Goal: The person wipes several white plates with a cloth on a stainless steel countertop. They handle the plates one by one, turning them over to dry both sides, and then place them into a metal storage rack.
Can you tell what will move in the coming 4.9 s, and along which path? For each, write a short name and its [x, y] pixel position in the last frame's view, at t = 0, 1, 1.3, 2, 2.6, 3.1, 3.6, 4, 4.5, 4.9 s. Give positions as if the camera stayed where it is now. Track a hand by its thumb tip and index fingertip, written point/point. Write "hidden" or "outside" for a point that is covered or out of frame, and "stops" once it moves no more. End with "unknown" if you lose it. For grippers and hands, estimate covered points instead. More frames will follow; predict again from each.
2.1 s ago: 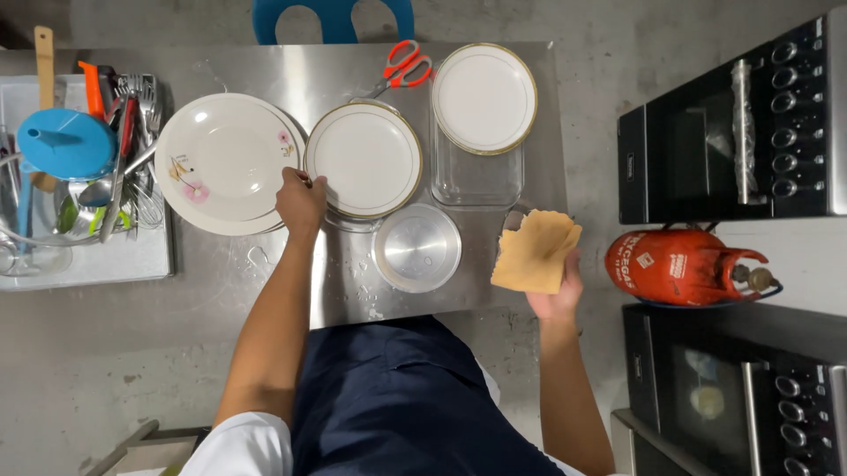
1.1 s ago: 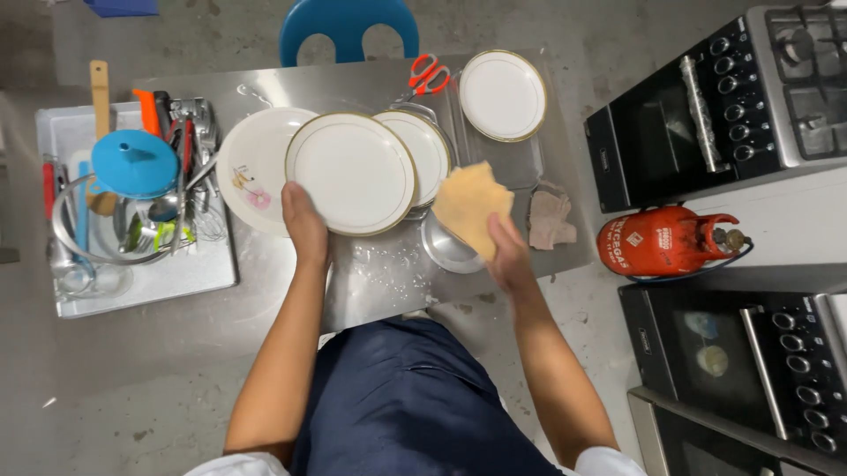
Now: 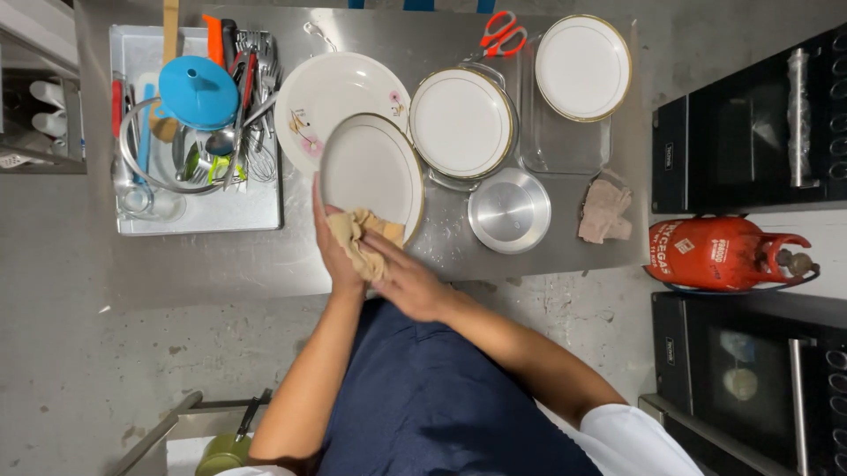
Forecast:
yellow cloth: [363, 239] [360, 205] [395, 176] [351, 192] [341, 203] [355, 185] [421, 164] [431, 141] [399, 134] [365, 201]
gold-rimmed white plate: [372, 181] [388, 201] [368, 211] [387, 191] [370, 188] [388, 209] [371, 213] [395, 215] [387, 204] [325, 144]
left hand: [347, 208]/[324, 176] [329, 208]/[329, 182] [290, 205]/[303, 175] [306, 192]/[323, 168] [295, 190]/[311, 164] [303, 200]/[317, 179] [278, 213]/[291, 187] [368, 223]/[391, 211] [313, 228]/[360, 204] [230, 217]/[289, 165]
right hand: [383, 270]/[374, 235] [358, 273]/[341, 231] [391, 217]/[389, 168] [342, 268]/[331, 228] [336, 277]/[326, 232] [341, 253]/[331, 207] [433, 178]/[438, 131] [447, 115]/[415, 127] [382, 156]/[369, 123] [362, 249]/[355, 209]

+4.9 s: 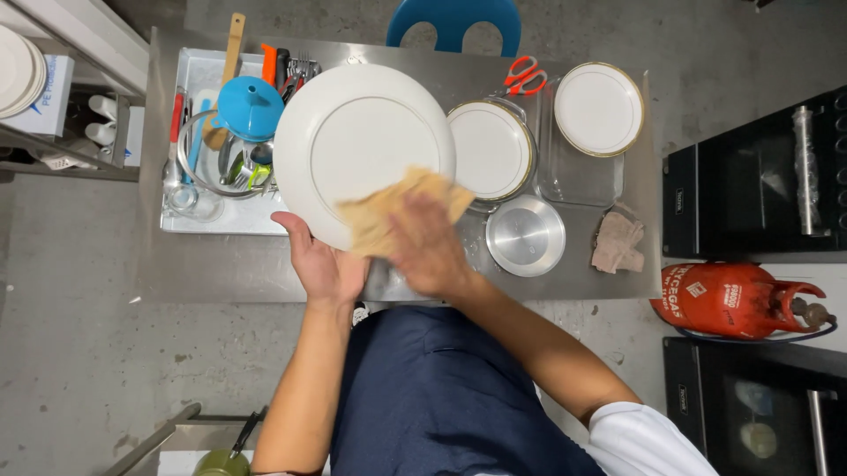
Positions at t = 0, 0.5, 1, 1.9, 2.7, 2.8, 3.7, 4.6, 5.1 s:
yellow cloth: [397, 209] [459, 158] [433, 194] [413, 223] [492, 161] [481, 161] [451, 167] [416, 185] [497, 129]
gold-rimmed white plate: [364, 156] [406, 190] [411, 231] [352, 186] [430, 229] [416, 224] [398, 186] [441, 194] [442, 191]
left hand: [273, 216]/[328, 174] [325, 205]/[360, 190] [336, 211]/[352, 182] [278, 214]/[283, 179] [381, 237]/[403, 214] [329, 258]/[385, 231] [305, 226]/[361, 193] [387, 227]/[412, 222] [360, 211]/[407, 194]
right hand: [391, 255]/[389, 215] [471, 164]/[472, 175] [430, 221]/[425, 190] [408, 256]/[401, 232] [487, 160]/[475, 155] [483, 159]/[466, 155] [444, 187]/[457, 142] [397, 219]/[401, 170] [509, 137]/[517, 93]

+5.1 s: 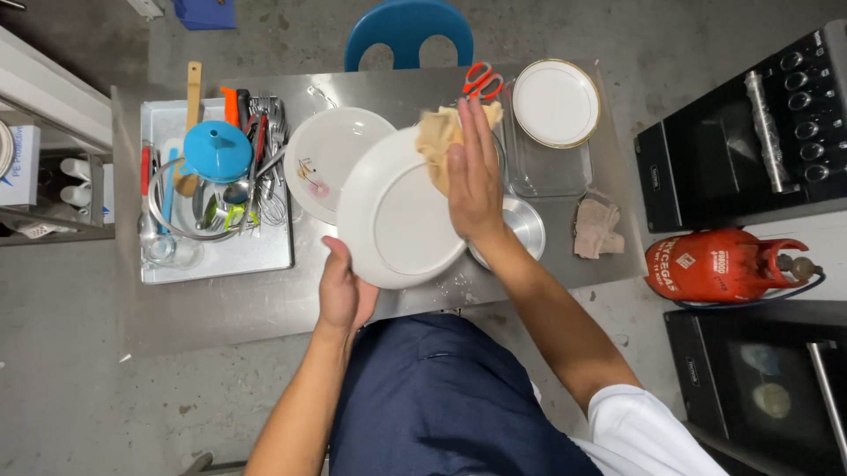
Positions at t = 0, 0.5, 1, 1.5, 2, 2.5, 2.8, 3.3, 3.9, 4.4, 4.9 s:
yellow cloth: [449, 140] [393, 220] [473, 202] [402, 222] [459, 192] [503, 236] [589, 165] [570, 137] [646, 230] [546, 200] [354, 248]
gold-rimmed white plate: [408, 206] [369, 168] [406, 218] [442, 270] [439, 248] [437, 215] [570, 126] [565, 94] [556, 95] stops
gold-rimmed white plate: [456, 154] [456, 154] [456, 154] [456, 154] [456, 154] [456, 154] [456, 154] [456, 154] [457, 153] [397, 180] [360, 213]
left hand: [328, 236]/[374, 213] [291, 227]/[335, 189] [330, 234]/[352, 217] [375, 252]/[396, 226] [380, 235]/[392, 204] [371, 192]/[400, 196] [404, 215]/[407, 214] [426, 213]/[418, 232] [423, 166]/[415, 179] [356, 202]/[349, 199] [338, 245]/[327, 220]
right hand: [459, 146]/[463, 104] [385, 251]/[384, 213] [466, 201]/[478, 205] [392, 262]/[392, 215] [447, 206]/[469, 166] [489, 269]/[471, 257] [580, 179]/[565, 160] [567, 151]/[558, 126] [695, 225]/[668, 204] [573, 189]/[554, 172] [383, 275]/[369, 255]

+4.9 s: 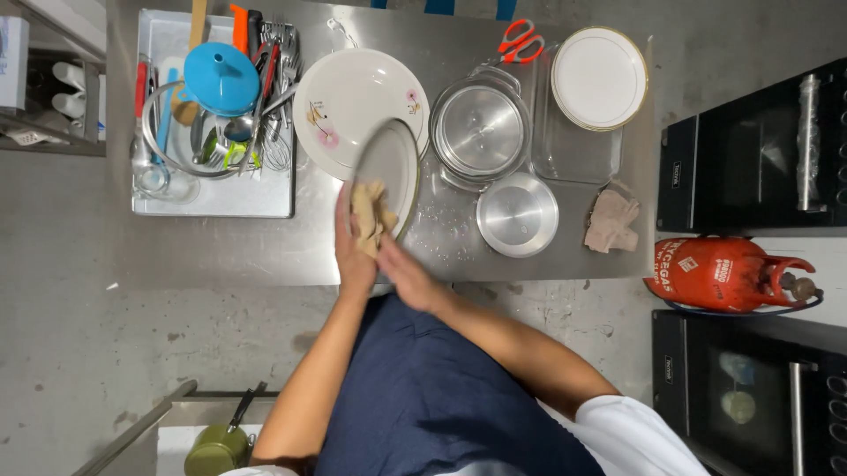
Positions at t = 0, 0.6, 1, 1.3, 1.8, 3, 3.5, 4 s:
yellow cloth: [371, 216] [357, 204] [407, 201] [359, 219] [386, 209] [379, 199] [398, 187] [420, 186]
gold-rimmed white plate: [384, 182] [411, 212] [362, 195] [375, 184] [387, 200] [401, 212] [337, 196] [366, 201]
left hand: [357, 213]/[347, 184] [316, 220]/[355, 208] [294, 195]/[320, 191] [287, 183]/[316, 169] [307, 196]/[332, 180] [327, 196]/[348, 194] [261, 201]/[275, 178] [294, 200]/[312, 186]
right hand: [397, 248]/[384, 225] [359, 269]/[337, 228] [403, 248]/[397, 197] [380, 265]/[352, 248] [421, 172]/[431, 131] [364, 258]/[351, 210] [394, 222]/[392, 177] [394, 207]/[406, 164]

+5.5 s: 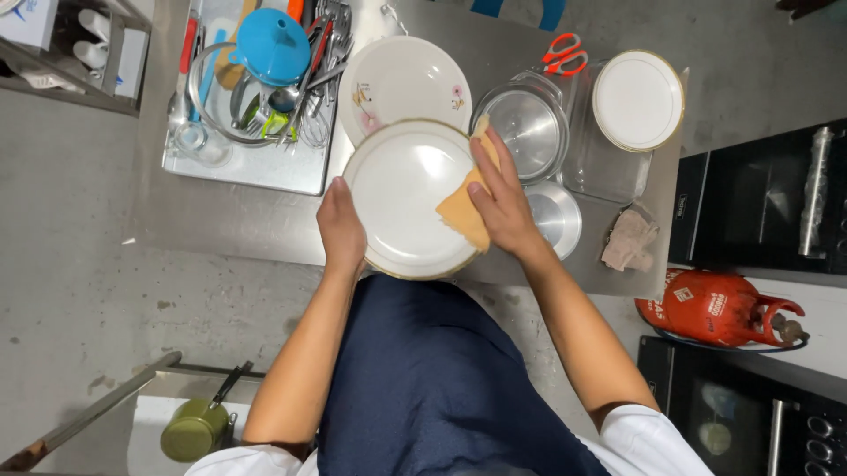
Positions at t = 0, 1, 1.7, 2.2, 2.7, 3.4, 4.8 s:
yellow cloth: [470, 196] [416, 163] [430, 137] [492, 122] [429, 252] [485, 231] [703, 139]
gold-rimmed white plate: [414, 198] [435, 197] [447, 172] [401, 151] [389, 205] [413, 187] [644, 94]
left hand: [339, 181]/[359, 175] [380, 186]/[417, 177] [383, 183]/[423, 165] [310, 188]/[370, 157] [329, 184]/[364, 173] [360, 157]/[401, 148] [449, 191]/[444, 192]
right hand: [471, 183]/[470, 145] [417, 142]/[415, 109] [402, 161]/[393, 116] [519, 116]/[483, 112] [435, 251]/[437, 241] [473, 261]/[465, 229] [729, 138]/[747, 121]

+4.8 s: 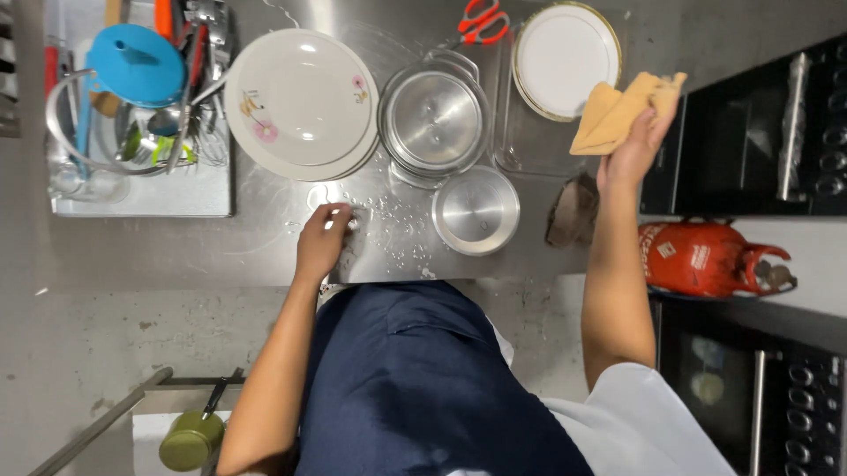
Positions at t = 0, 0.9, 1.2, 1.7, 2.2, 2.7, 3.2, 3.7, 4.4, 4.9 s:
yellow cloth: [625, 114] [539, 297] [537, 297] [525, 271] [524, 269] [504, 268] [363, 198] [320, 167] [317, 225] [336, 162]
white plate with pink flowers: [299, 98] [299, 98] [299, 98] [299, 98] [308, 99] [294, 137] [332, 193] [288, 198] [268, 178] [319, 203]
left hand: [345, 209]/[346, 209] [422, 151]/[426, 145] [415, 162]/[420, 154] [336, 143]/[297, 113] [282, 127]/[263, 130] [234, 157]/[236, 151] [292, 215]/[286, 185] [220, 221]/[240, 191] [189, 200]/[208, 167] [232, 202]/[264, 179]
right hand: [650, 111]/[671, 87] [568, 293]/[554, 273] [565, 294]/[554, 277] [553, 262]/[539, 248] [555, 262]/[540, 249] [539, 262]/[516, 245] [367, 243]/[367, 219] [311, 208]/[325, 157] [313, 262]/[303, 218] [320, 195]/[326, 140]

